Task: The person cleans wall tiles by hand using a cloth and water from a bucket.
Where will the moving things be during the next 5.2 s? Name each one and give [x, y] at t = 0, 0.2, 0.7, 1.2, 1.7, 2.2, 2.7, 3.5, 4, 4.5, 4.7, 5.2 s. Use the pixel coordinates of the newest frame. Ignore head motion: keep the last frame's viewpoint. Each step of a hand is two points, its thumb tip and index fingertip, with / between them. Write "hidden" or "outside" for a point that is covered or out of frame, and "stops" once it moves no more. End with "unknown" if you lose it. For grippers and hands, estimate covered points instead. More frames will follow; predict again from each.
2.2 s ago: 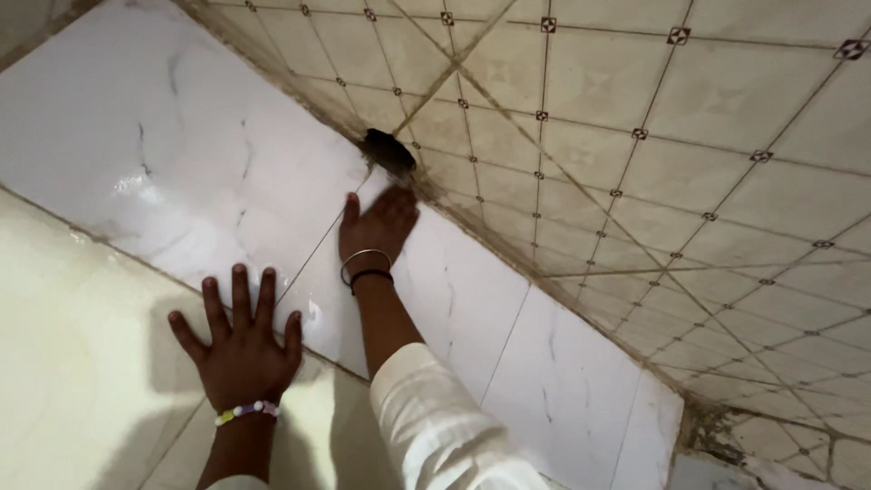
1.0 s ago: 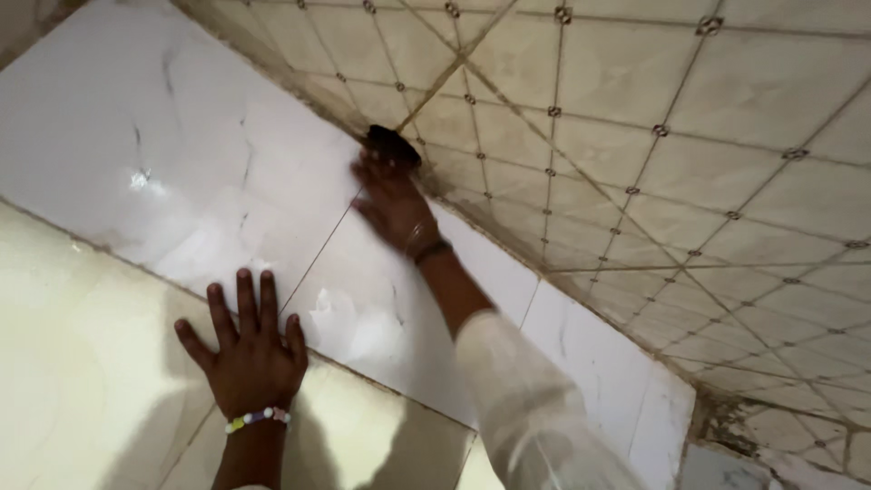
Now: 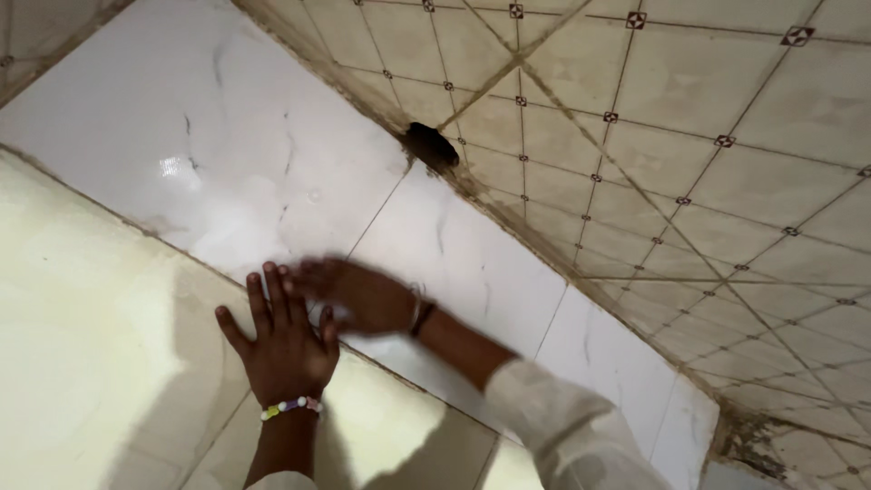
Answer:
left hand: [326, 314]/[287, 272] [327, 311]/[286, 271] [326, 309]/[285, 266] [327, 316]/[290, 264] [505, 443]/[526, 397] [541, 452]/[533, 385] [533, 448]/[517, 377] [456, 411]/[427, 363] [448, 402]/[427, 359] [435, 406]/[410, 364] [445, 403]/[425, 365] [434, 313]/[440, 274]
right hand: [327, 323]/[301, 267] [363, 202]/[366, 151] [362, 204]/[381, 157] [441, 324]/[453, 285] outside [516, 370]/[551, 349] [537, 342]/[581, 329] [476, 291]/[524, 272] [576, 393]/[617, 395] [486, 322]/[514, 297] [528, 346]/[555, 329] [535, 350]/[549, 328]

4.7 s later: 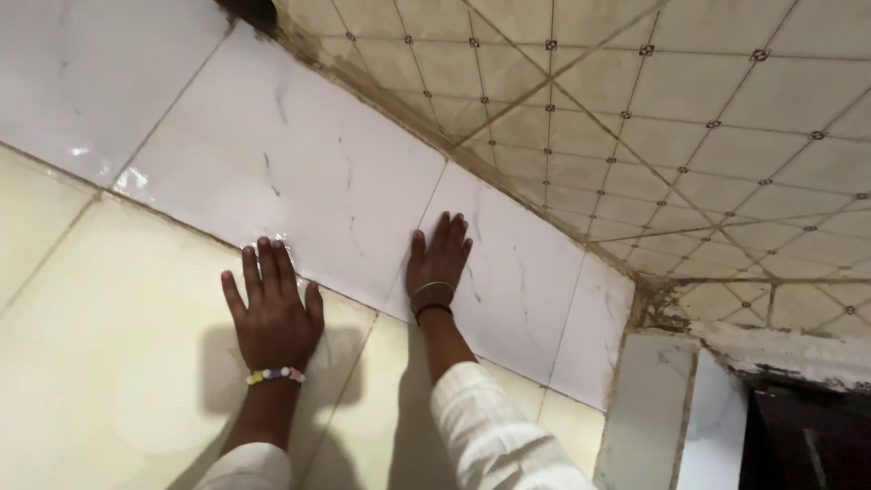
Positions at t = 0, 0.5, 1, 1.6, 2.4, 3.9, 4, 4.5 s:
left hand: [312, 284]/[278, 242] [291, 193]/[290, 149] [403, 220]/[414, 192] [194, 176]/[138, 121] [155, 191]/[88, 150] [179, 233]/[96, 189] [149, 268]/[84, 229] unknown
right hand: [419, 234]/[448, 216] [426, 237]/[441, 215] [425, 239]/[439, 216] [423, 239]/[441, 216] [171, 150]/[189, 96] [241, 271]/[246, 229] [249, 254]/[249, 220] outside

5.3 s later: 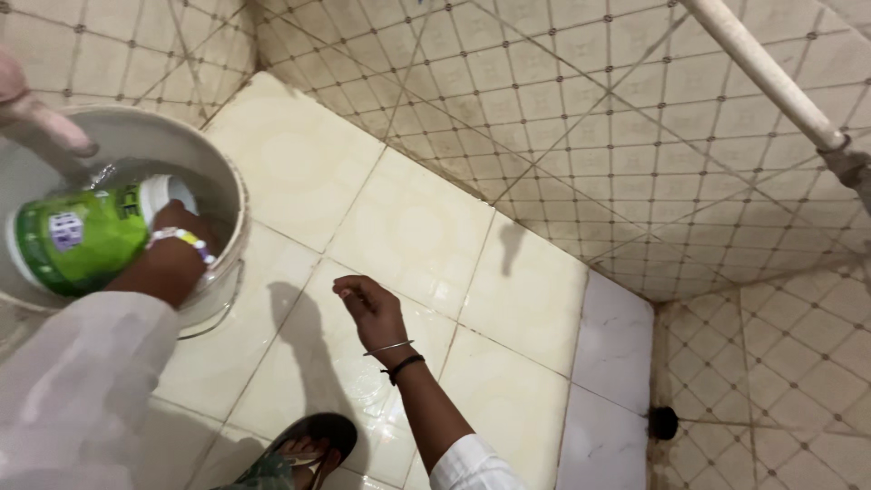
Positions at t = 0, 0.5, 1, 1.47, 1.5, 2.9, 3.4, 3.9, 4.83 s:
green and white plastic tub: [98, 234] [145, 228] [304, 199] [490, 411] [487, 412] outside [462, 352] [159, 199] [131, 240]
left hand: [201, 247]/[201, 247] [190, 257]/[193, 249] [264, 246]/[290, 230] [540, 393]/[540, 385] [542, 395]/[535, 384] [509, 412]/[508, 413] [446, 343]/[467, 303] [94, 195]/[124, 130] [462, 271]/[449, 266]
right hand: [346, 291]/[338, 286] [370, 294]/[362, 287] [476, 299]/[465, 291] [529, 340]/[513, 335] [527, 344]/[511, 336] [549, 483]/[555, 484] [463, 385]/[480, 374] [177, 294]/[196, 278] [461, 259]/[456, 255]

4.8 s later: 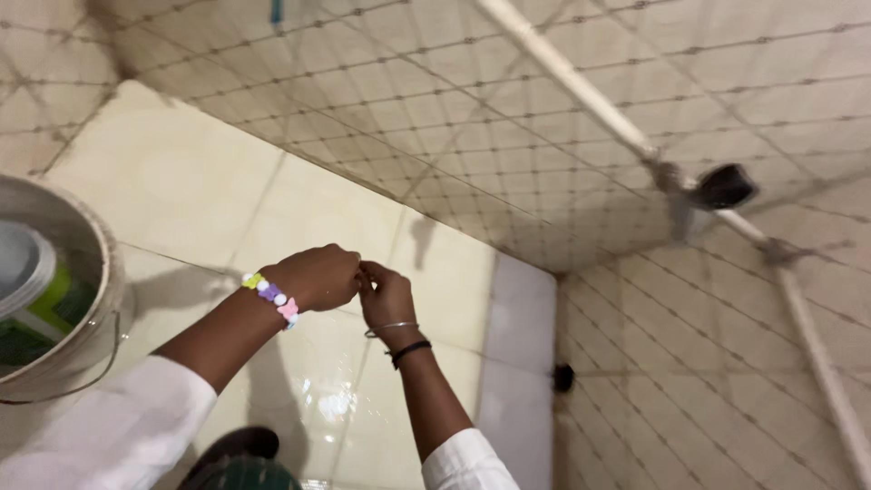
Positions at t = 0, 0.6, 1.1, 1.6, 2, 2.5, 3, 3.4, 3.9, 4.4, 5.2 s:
teal cloth: hidden outside outside outside outside outside outside [477, 136] outside hidden hidden
left hand: [357, 284]/[348, 278] [761, 419]/[686, 330] [733, 390]/[632, 344] outside outside outside outside outside/[489, 47] outside unknown
right hand: [358, 271]/[355, 266] [713, 432]/[720, 400] outside/[681, 386] outside outside outside outside [611, 250]/[556, 226] outside unknown

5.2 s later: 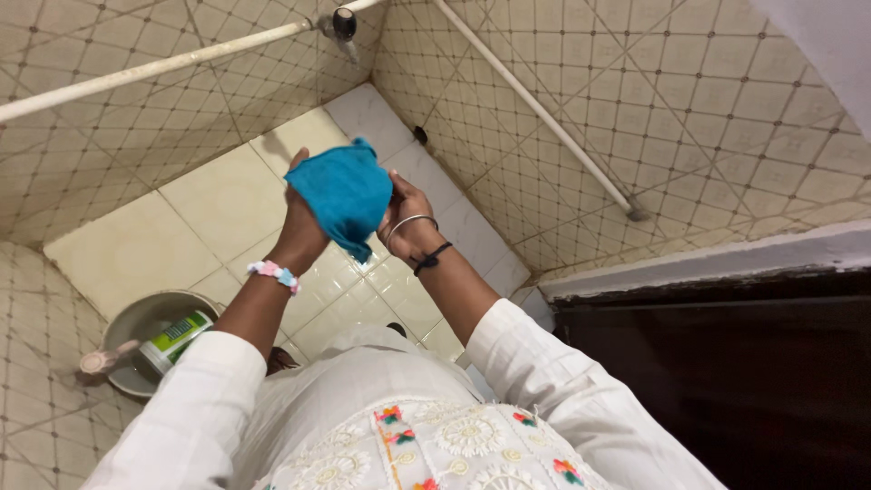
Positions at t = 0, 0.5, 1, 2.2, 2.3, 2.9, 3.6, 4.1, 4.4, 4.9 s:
teal cloth: [343, 193] [346, 184] [361, 192] [433, 218] [431, 212] [416, 196] [435, 216] [390, 194] [338, 210] [287, 170]
left hand: [369, 202]/[333, 156] [356, 165]/[367, 170] [381, 160]/[392, 157] [413, 177]/[438, 175] [413, 177]/[436, 174] [401, 190]/[418, 192] [402, 185]/[402, 195] [388, 185]/[376, 168] [274, 190]/[258, 189] [229, 164]/[275, 161]
right hand: [396, 164]/[374, 175] [369, 159]/[360, 165] [400, 156]/[366, 162] [425, 176]/[412, 184] [428, 171]/[420, 178] [426, 178]/[424, 172] [441, 160]/[433, 168] [394, 224]/[387, 217] [376, 190]/[369, 192] [240, 189]/[247, 187]

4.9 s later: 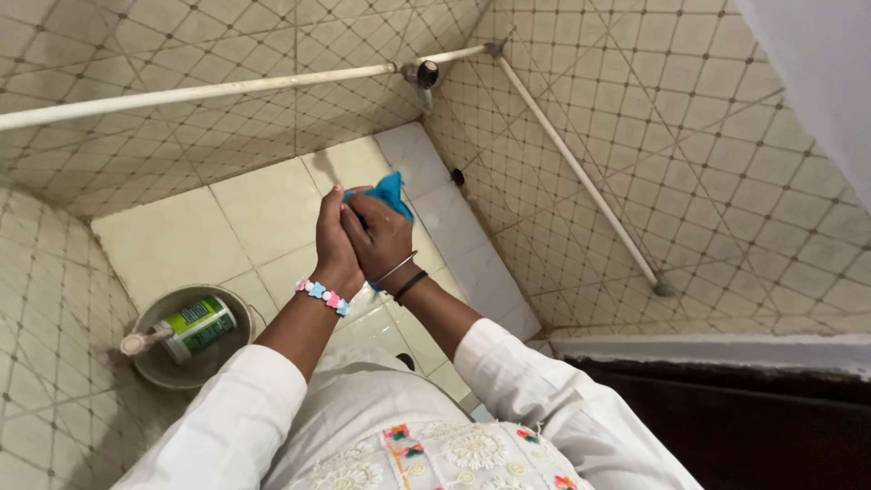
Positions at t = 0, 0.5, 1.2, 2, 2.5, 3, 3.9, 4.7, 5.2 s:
teal cloth: [385, 201] [348, 246] [375, 209] [388, 220] [384, 222] [364, 248] [246, 238] [244, 248] [215, 252]
left hand: [337, 188]/[371, 190] [330, 203]/[344, 205] [378, 184]/[369, 185] [385, 201]/[378, 204] [346, 233]/[346, 218] [351, 239]/[350, 228] [231, 259]/[226, 254] [254, 243]/[244, 243] [250, 239]/[240, 234]
right hand: [343, 211]/[346, 210] [350, 187]/[356, 184] [383, 167]/[382, 174] [407, 186]/[404, 191] [413, 178]/[406, 192] [356, 244]/[355, 230] [286, 239]/[305, 234] [246, 273]/[236, 257] [238, 264]/[224, 249]

